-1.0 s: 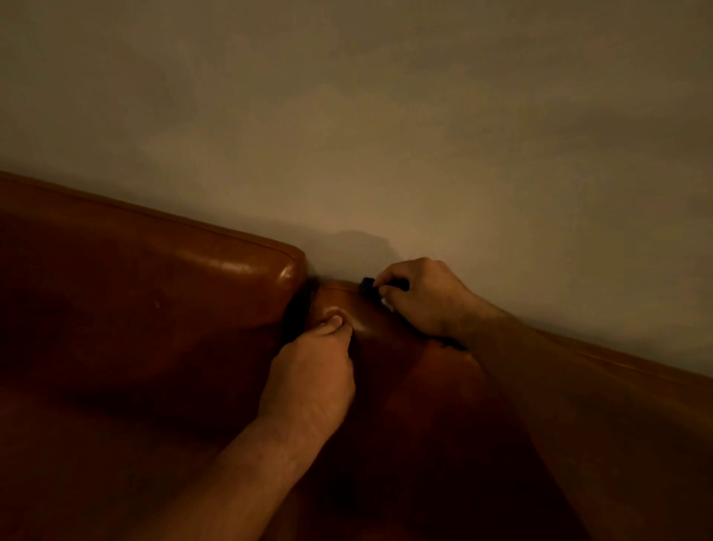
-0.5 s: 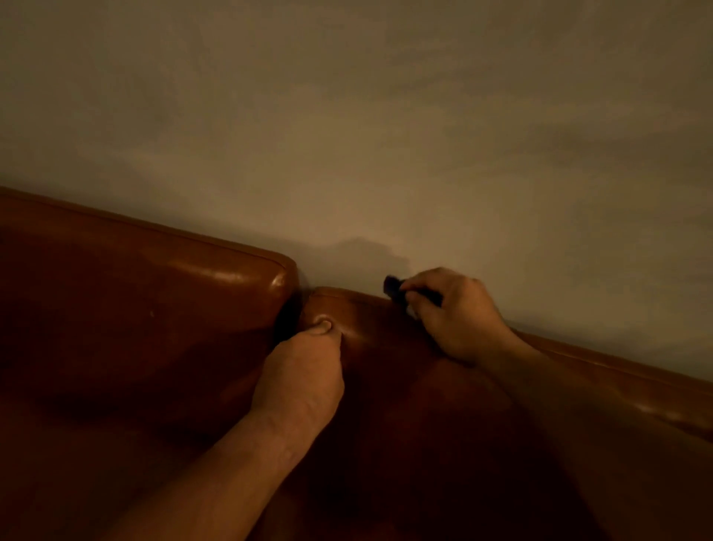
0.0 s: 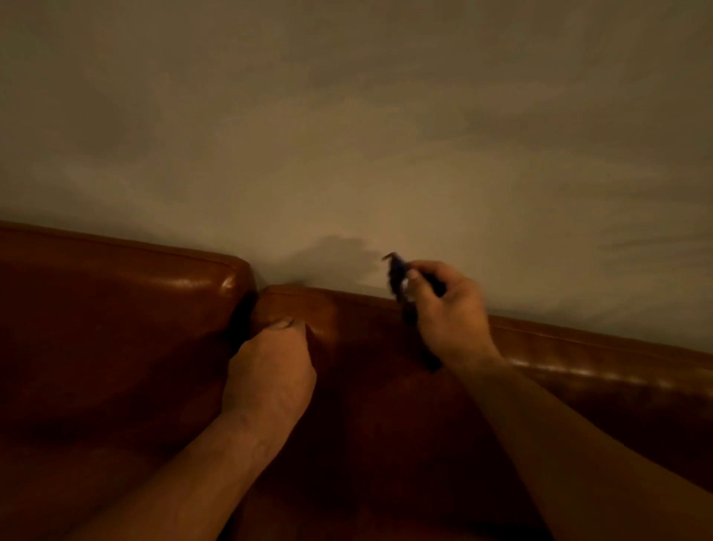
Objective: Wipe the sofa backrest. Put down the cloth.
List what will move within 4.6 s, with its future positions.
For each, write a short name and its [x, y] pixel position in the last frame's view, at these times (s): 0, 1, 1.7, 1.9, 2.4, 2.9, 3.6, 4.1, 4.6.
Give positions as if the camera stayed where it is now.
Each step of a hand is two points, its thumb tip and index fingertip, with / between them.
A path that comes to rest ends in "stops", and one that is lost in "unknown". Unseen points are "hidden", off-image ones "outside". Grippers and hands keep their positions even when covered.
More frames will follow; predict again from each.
dark blue cloth: [408, 303] [377, 391] outside outside hidden hidden hidden hidden hidden
left hand: [295, 341]/[303, 319] [324, 377]/[313, 347] outside/[186, 507] outside unknown
right hand: [409, 273]/[400, 269] [381, 372]/[373, 368] [271, 539]/outside outside unknown

